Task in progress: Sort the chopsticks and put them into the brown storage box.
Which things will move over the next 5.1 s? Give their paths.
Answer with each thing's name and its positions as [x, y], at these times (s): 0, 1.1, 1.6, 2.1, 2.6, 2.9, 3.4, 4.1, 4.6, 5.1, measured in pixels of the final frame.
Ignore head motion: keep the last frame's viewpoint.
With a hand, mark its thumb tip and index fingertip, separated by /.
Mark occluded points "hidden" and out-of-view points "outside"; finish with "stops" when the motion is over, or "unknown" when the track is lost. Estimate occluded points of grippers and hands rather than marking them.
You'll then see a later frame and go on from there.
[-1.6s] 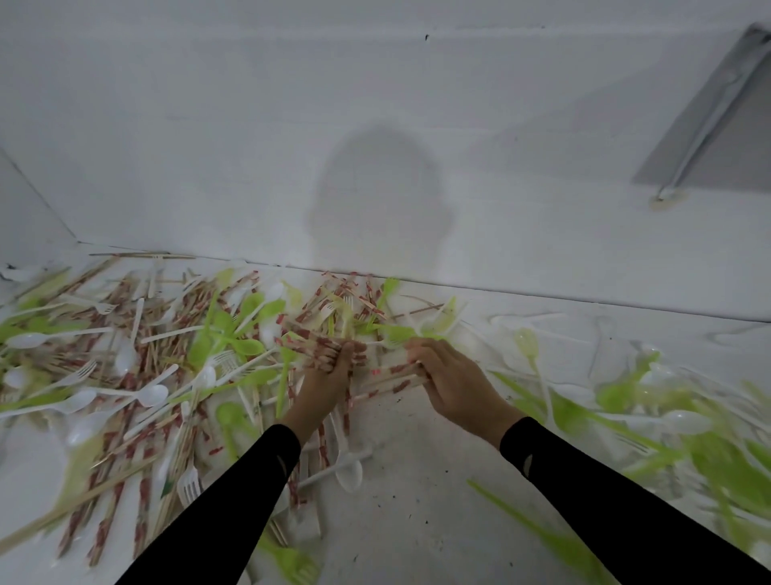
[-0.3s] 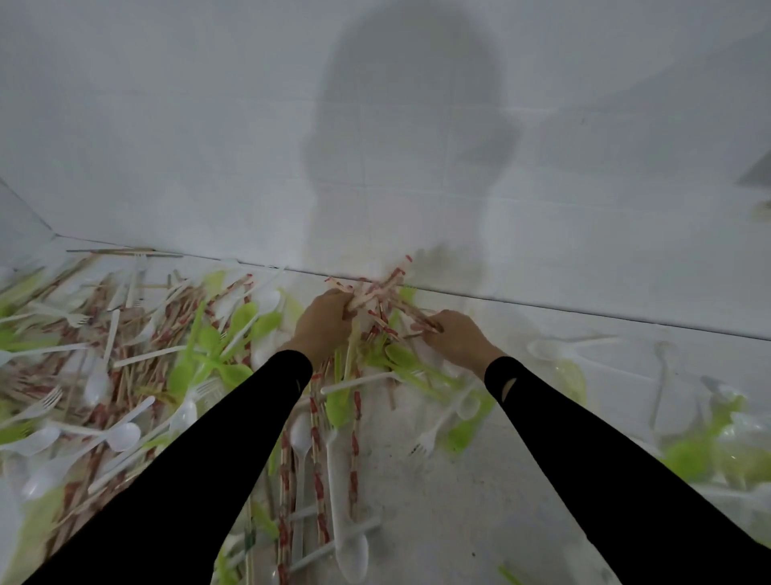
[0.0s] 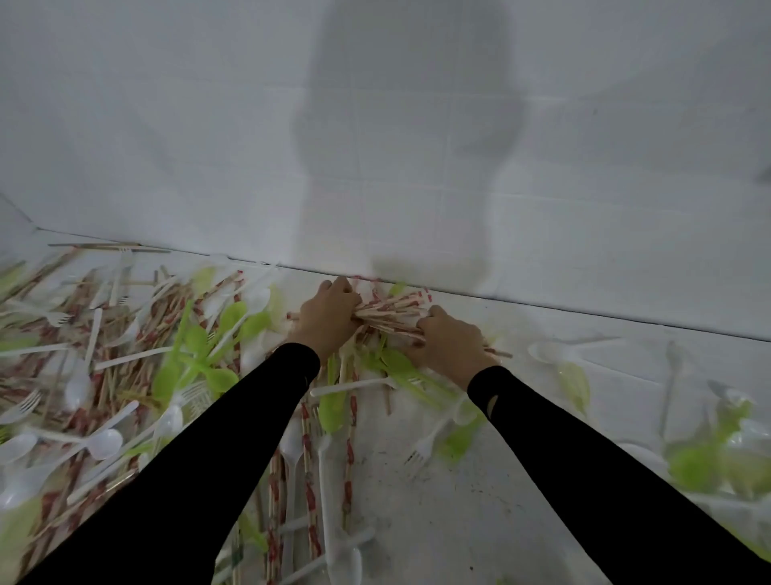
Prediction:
bundle of wrapped chopsticks: [361, 314] [366, 288] [308, 292] [255, 308] [223, 416] [190, 432] [238, 464] [299, 426] [698, 523] outside
small bundle of wrapped chopsticks: [422, 334] [450, 349] [455, 347] [459, 344] [346, 438] [393, 423] [313, 478] [504, 444] outside outside
left hand: [360, 315]/[355, 305] [380, 303]/[370, 312] [332, 301]/[346, 292] [299, 301]/[297, 328] [264, 419]/[260, 443] [230, 424]/[244, 460] [269, 484]/[256, 501] [321, 427]/[323, 447] outside/[738, 545] outside
right hand: [398, 343]/[422, 337] [447, 375]/[462, 374] [460, 367]/[469, 369] [446, 333]/[433, 298] [337, 476]/[368, 463] [376, 434]/[390, 457] [282, 487]/[308, 508] [492, 427]/[484, 441] outside outside

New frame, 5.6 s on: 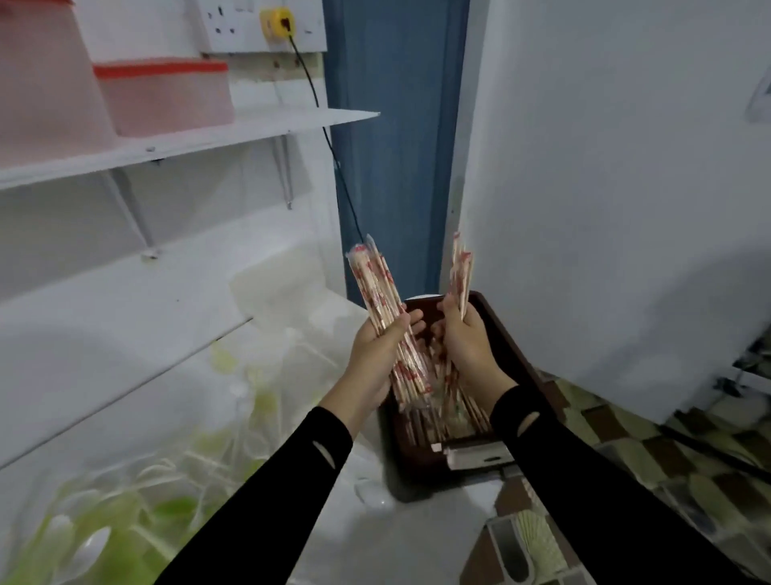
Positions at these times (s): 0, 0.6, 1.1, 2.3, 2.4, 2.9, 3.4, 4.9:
bundle of wrapped chopsticks: [392, 323] [428, 361] [425, 362] hidden hidden hidden hidden hidden
small bundle of wrapped chopsticks: [457, 320] [460, 357] [463, 354] hidden hidden hidden hidden hidden
left hand: [409, 316]/[411, 307] [454, 386]/[432, 332] [442, 372]/[441, 356] outside outside unknown
right hand: [448, 294]/[434, 314] [448, 362]/[470, 360] [454, 368]/[453, 362] outside outside unknown

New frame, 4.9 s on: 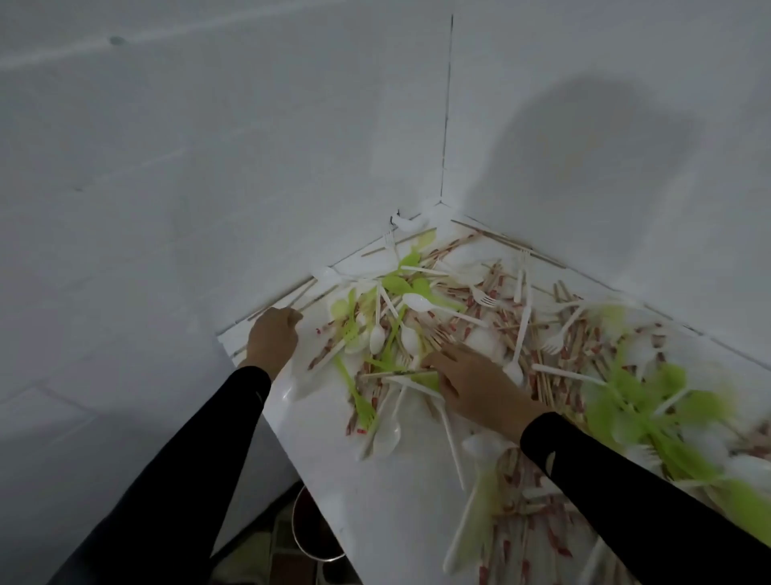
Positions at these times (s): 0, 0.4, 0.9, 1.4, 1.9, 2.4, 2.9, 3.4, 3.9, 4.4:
bundle of bare and wrapped chopsticks: [279, 308] [283, 299] [281, 306] [289, 301] [380, 258] [410, 266] [441, 248] [584, 345] outside [694, 546]
bundle of mixed wooden chopsticks: [398, 242] [398, 242] [379, 251] [372, 241] [496, 232] [507, 243] [549, 205] [767, 419] outside outside
left hand: [292, 318]/[294, 327] [283, 307]/[283, 297] [289, 307]/[293, 301] [290, 302]/[290, 298] [379, 262]/[370, 273] [407, 269]/[399, 281] [441, 256]/[431, 275] [589, 376]/[578, 376] outside [732, 553]/[717, 584]
right hand: [440, 373]/[426, 365] [408, 293]/[414, 294] [384, 250]/[374, 242] [379, 228]/[371, 224] [503, 232]/[504, 238] [504, 236]/[506, 237] [548, 214]/[549, 214] [737, 409]/[710, 427] outside outside

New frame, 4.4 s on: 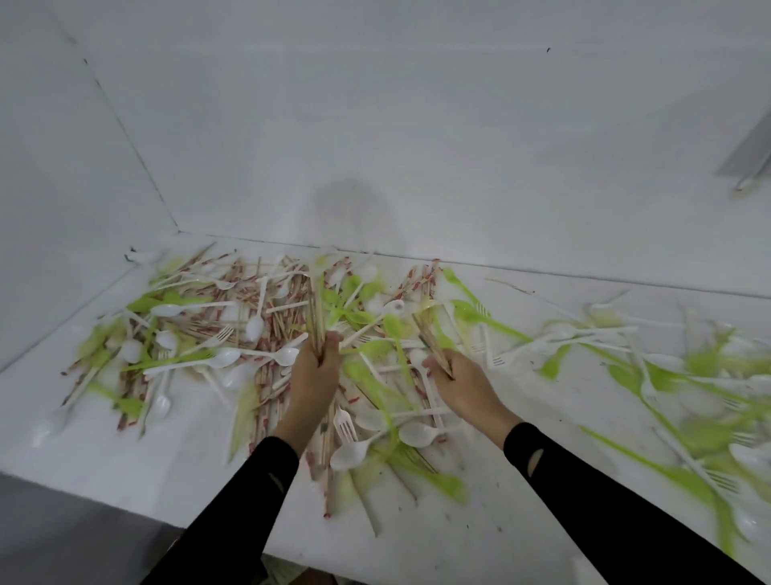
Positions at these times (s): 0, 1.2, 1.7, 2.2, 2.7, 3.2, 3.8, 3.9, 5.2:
bundle of bare and wrapped chopsticks: [318, 338] [343, 362] [350, 400] [314, 364] [384, 413] [387, 337] [382, 417] [397, 412] [393, 377]
bundle of mixed wooden chopsticks: [438, 353] [428, 375] [438, 375] [451, 366] [472, 397] [468, 397] [478, 373] [478, 373] [464, 314]
left hand: [335, 331]/[340, 352] [351, 383]/[341, 386] [353, 424]/[350, 413] [320, 379]/[300, 381] [389, 458]/[384, 418] [391, 348]/[382, 339] [384, 425]/[376, 424] [387, 411]/[392, 411] [388, 377]/[405, 367]
right hand: [431, 359]/[425, 369] [437, 391]/[445, 392] [445, 391]/[451, 384] [461, 375]/[470, 370] [468, 415]/[483, 421] [453, 403]/[452, 423] [469, 380]/[476, 375] [468, 383]/[482, 389] [456, 318]/[449, 337]

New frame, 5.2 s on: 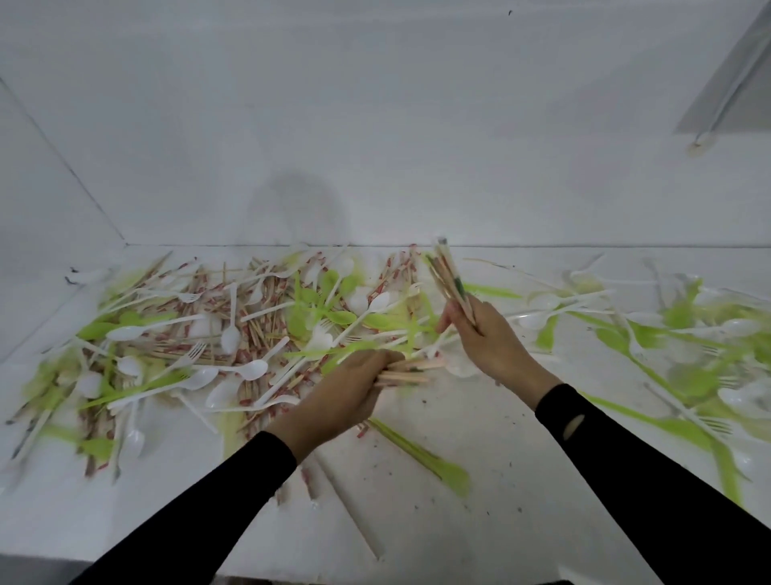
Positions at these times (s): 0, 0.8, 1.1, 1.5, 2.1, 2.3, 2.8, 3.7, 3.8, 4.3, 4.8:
bundle of bare and wrapped chopsticks: [392, 372] [299, 463] [302, 462] [309, 436] [269, 300] [276, 315] [285, 353] [335, 381] [339, 381] [348, 376] [306, 280]
bundle of mixed wooden chopsticks: [459, 296] [394, 386] [337, 405] [352, 383] [394, 352] [398, 326] [380, 287] [397, 407] [400, 404] [396, 411] [437, 421]
left hand: [386, 373]/[403, 360] [289, 461]/[318, 446] [299, 461]/[323, 443] [302, 431]/[315, 421] [287, 307]/[297, 323] [295, 319]/[300, 318] [310, 354]/[308, 371] [337, 389]/[350, 368] [338, 387]/[352, 368] [330, 376]/[348, 368] [330, 283]/[339, 287]
right hand: [449, 301]/[444, 322] [391, 394]/[407, 404] [330, 413]/[342, 399] [367, 394]/[369, 381] [389, 372]/[400, 371] [384, 348]/[379, 355] [359, 300]/[362, 310] [380, 420]/[391, 407] [390, 412]/[403, 411] [392, 421]/[396, 410] [424, 431]/[431, 418]

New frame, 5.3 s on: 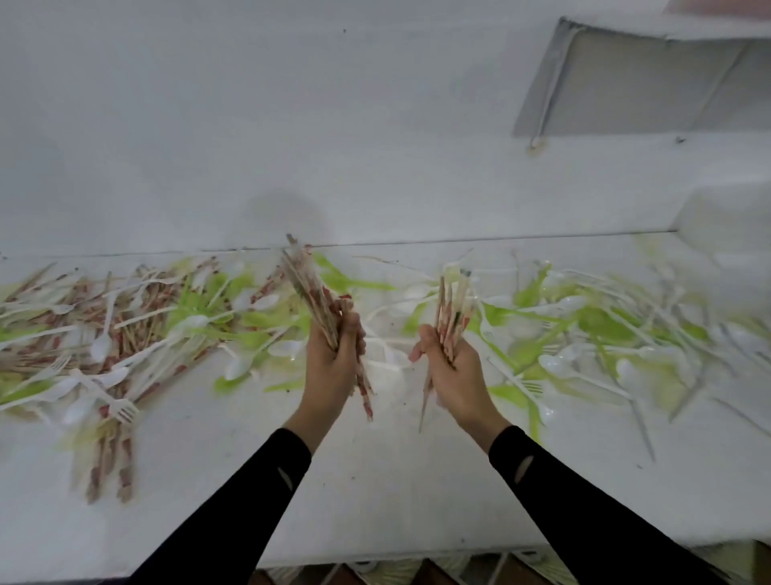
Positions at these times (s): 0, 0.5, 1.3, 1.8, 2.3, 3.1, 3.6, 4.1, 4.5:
bundle of bare and wrapped chopsticks: [328, 320] [409, 338] [690, 292] outside outside outside outside outside outside
bundle of mixed wooden chopsticks: [446, 338] [487, 343] [759, 317] outside outside outside outside outside outside
left hand: [352, 313]/[355, 314] [427, 334]/[422, 344] [706, 296]/[712, 297] outside outside outside outside outside outside
right hand: [422, 327]/[417, 363] [470, 324]/[458, 322] [731, 282]/[716, 288] outside outside outside outside outside outside

